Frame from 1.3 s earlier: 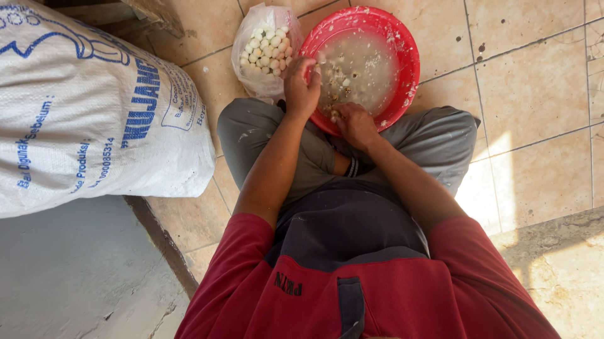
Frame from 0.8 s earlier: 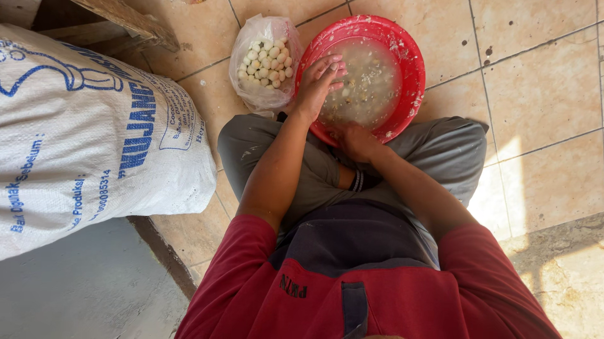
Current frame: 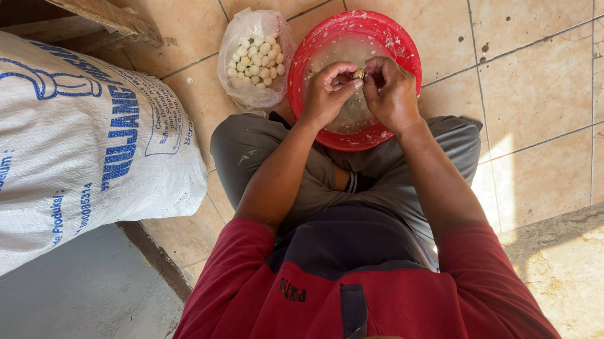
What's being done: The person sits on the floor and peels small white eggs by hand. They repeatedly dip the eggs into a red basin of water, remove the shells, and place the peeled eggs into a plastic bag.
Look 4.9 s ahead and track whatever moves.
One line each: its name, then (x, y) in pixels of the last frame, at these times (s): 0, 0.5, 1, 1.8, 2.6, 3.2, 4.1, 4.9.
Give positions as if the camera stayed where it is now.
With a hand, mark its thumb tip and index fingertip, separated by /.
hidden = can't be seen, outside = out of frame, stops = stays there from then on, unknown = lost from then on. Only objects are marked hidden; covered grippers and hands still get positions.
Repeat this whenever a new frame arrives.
small quail egg: (359, 74) (361, 75) (364, 84) (360, 88) (339, 70) (364, 84) stops
left hand: (359, 84)/(357, 69) (351, 79)/(361, 68) (355, 85)/(361, 77) (351, 82)/(361, 77) (340, 69)/(343, 70) (360, 91)/(364, 75) stops
right hand: (369, 75)/(372, 65) (385, 70)/(380, 66) (370, 78)/(369, 75) (379, 77)/(375, 74) (364, 85)/(363, 68) (369, 88)/(371, 80) (383, 81)/(379, 74) (378, 77)/(383, 74)

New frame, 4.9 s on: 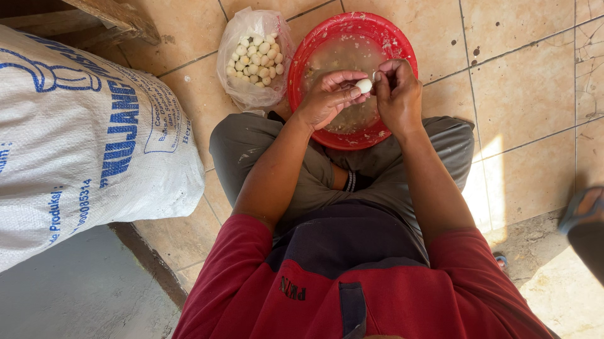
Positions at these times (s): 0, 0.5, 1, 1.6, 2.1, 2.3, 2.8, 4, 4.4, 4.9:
small quail egg: (363, 86) (363, 79) (366, 82) (360, 80) (360, 74) (364, 75) (370, 80) (366, 74) (369, 76) (353, 76)
left hand: (356, 90)/(365, 75) (359, 89)/(362, 72) (362, 92)/(366, 74) (355, 81)/(361, 70) (353, 75)/(362, 63) (354, 74)/(363, 64) (372, 81)/(372, 70) (364, 79)/(365, 73) (365, 81)/(370, 73) (356, 80)/(360, 67)
right hand: (377, 75)/(381, 73) (373, 79)/(371, 74) (378, 76)/(379, 69) (383, 77)/(383, 73) (384, 80)/(386, 73) (367, 88)/(374, 78) (383, 82)/(382, 77) (375, 76)/(377, 71) (379, 75)/(381, 70) (389, 74)/(389, 69)

